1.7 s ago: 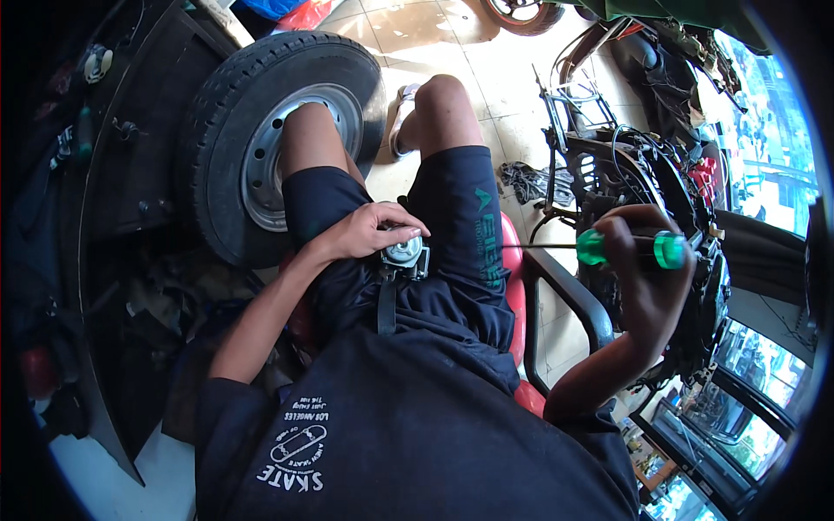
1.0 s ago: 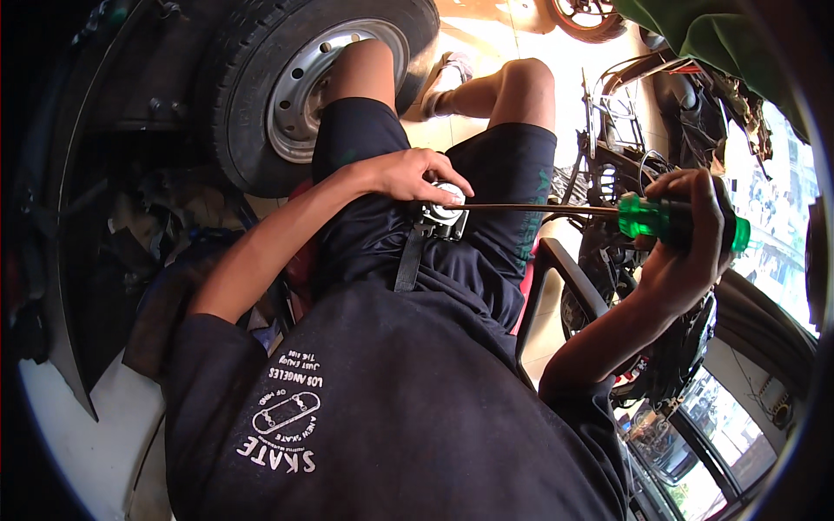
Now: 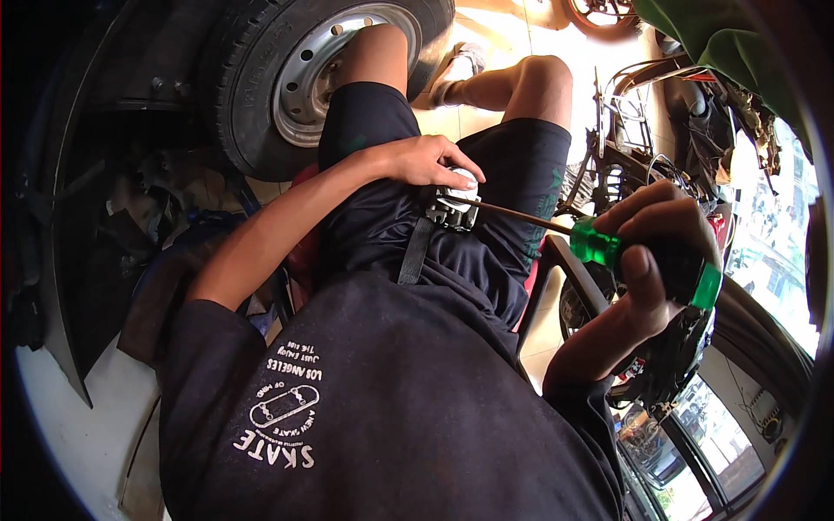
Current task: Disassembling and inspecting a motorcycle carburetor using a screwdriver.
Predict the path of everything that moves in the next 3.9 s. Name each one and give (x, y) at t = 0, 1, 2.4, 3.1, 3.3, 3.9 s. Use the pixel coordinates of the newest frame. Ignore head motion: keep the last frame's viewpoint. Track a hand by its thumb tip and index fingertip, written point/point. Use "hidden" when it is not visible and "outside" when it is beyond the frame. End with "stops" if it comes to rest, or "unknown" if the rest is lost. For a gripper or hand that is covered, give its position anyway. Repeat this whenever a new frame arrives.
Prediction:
green-handled screwdriver: (594, 242) (595, 150) (580, 198) (633, 240) (631, 239) (707, 166)
metal carburetor body: (453, 208) (443, 199) (441, 185) (485, 202) (489, 202) (476, 196)
round metal carburetor cap: (459, 186) (437, 190) (436, 171) (483, 188) (487, 189) (474, 184)
left hand: (468, 192)/(481, 184) (408, 205)/(410, 190) (416, 176)/(424, 167) (464, 191)/(474, 183) (469, 192)/(477, 185) (448, 192)/(453, 187)
right hand: (617, 260)/(628, 217) (588, 111)/(654, 59) (655, 182)/(730, 158) (686, 206)/(743, 198) (687, 192)/(743, 187) (654, 183)/(731, 173)

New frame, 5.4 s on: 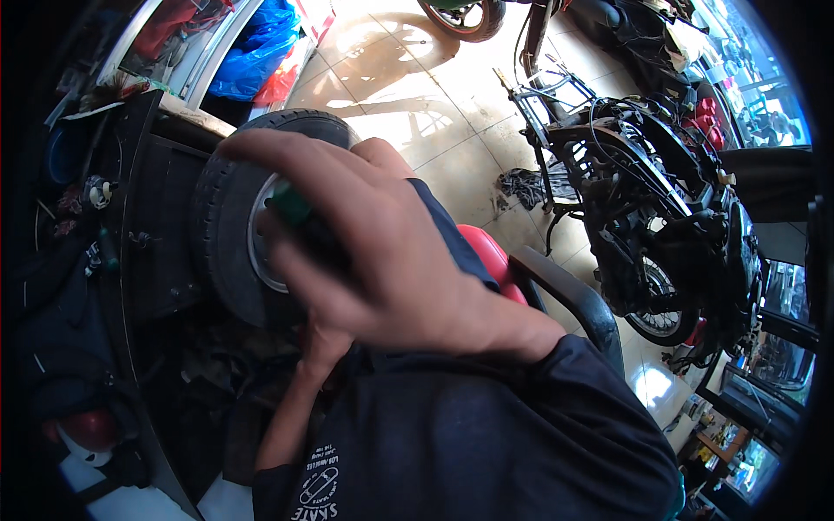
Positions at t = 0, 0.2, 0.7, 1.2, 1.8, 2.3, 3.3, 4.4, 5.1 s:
green-handled screwdriver: (310, 234) hidden hidden hidden (444, 297) (449, 295) hidden (406, 272) (439, 282)
metal carburetor body: hidden (377, 296) (365, 302) (364, 301) (352, 307) (356, 310) (343, 316) (352, 317) (358, 312)
round metal carburetor cap: hidden (376, 284) (378, 286) (380, 284) (381, 281) (382, 279) (376, 283) (378, 279) (385, 262)
left hand: (363, 308)/(356, 294) (366, 304)/(359, 295) (369, 307)/(364, 295) (365, 304)/(361, 293) (238, 296)/(237, 289) (118, 305)/(112, 302) (376, 301)/(350, 249) (389, 300)/(374, 263) (388, 292)/(375, 259)
right hand: (303, 259)/(264, 190) (358, 255)/(345, 242) (385, 289)/(371, 270) (385, 289)/(371, 269) (391, 280)/(378, 262) (392, 279)/(381, 260) (384, 293)/(370, 272) (380, 287)/(380, 266) (385, 256)/(388, 249)

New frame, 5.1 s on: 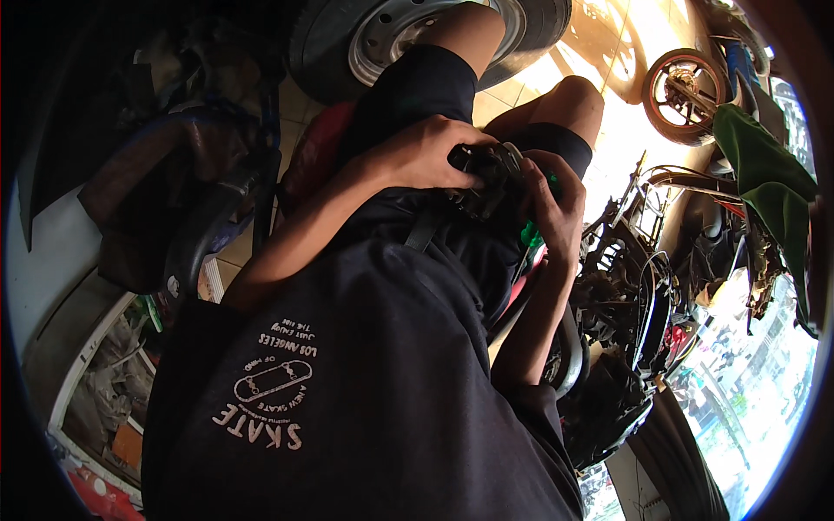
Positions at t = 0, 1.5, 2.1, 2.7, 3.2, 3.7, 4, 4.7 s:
green-handled screwdriver: (532, 233) (540, 253) (538, 251) (545, 260) (550, 266) (524, 202) (527, 206) (524, 214)
round metal carburetor cap: (511, 164) (541, 184) (539, 182) (546, 183) (550, 184) (509, 159) (519, 170) (510, 176)
metal coil spring: hidden (489, 165) (494, 128) (505, 155) hidden hidden hidden hidden
left hand: (477, 183)/(499, 149) (486, 167)/(496, 155) (486, 122)/(499, 114) (511, 168)/(517, 148) (536, 191)/(533, 163) (492, 167)/(501, 131) (487, 158)/(499, 142) (496, 176)/(509, 160)
right hand: (525, 164)/(521, 159) (566, 187)/(541, 173) (566, 183)/(541, 170) (574, 188)/(550, 177) (569, 191)/(550, 177) (519, 177)/(517, 165) (504, 193)/(520, 165) (498, 201)/(524, 175)

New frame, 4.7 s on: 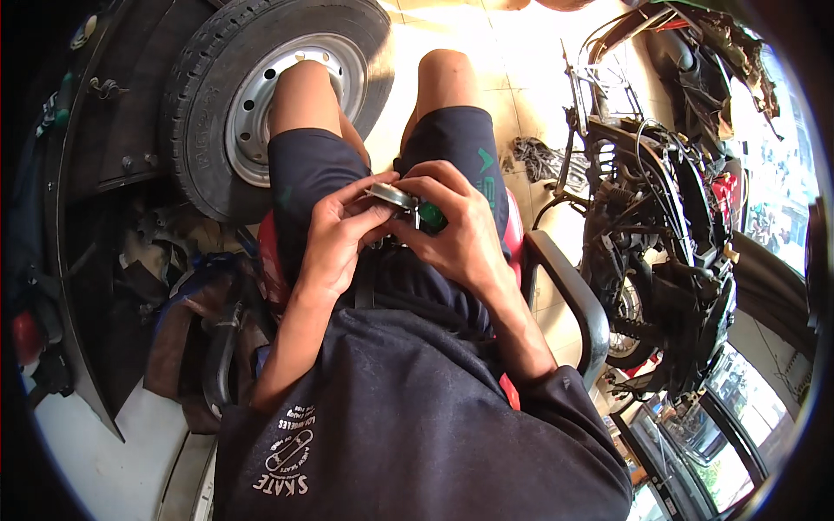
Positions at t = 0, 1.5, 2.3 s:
green-handled screwdriver: (430, 218) (418, 214) (358, 207)
round metal carburetor cap: (391, 197) (360, 178) (237, 156)
left hand: (385, 203)/(394, 176) (371, 199)/(381, 166) (197, 219)/(199, 165)
right hand: (399, 225)/(400, 186) (373, 241)/(365, 160) (263, 180)/(240, 113)

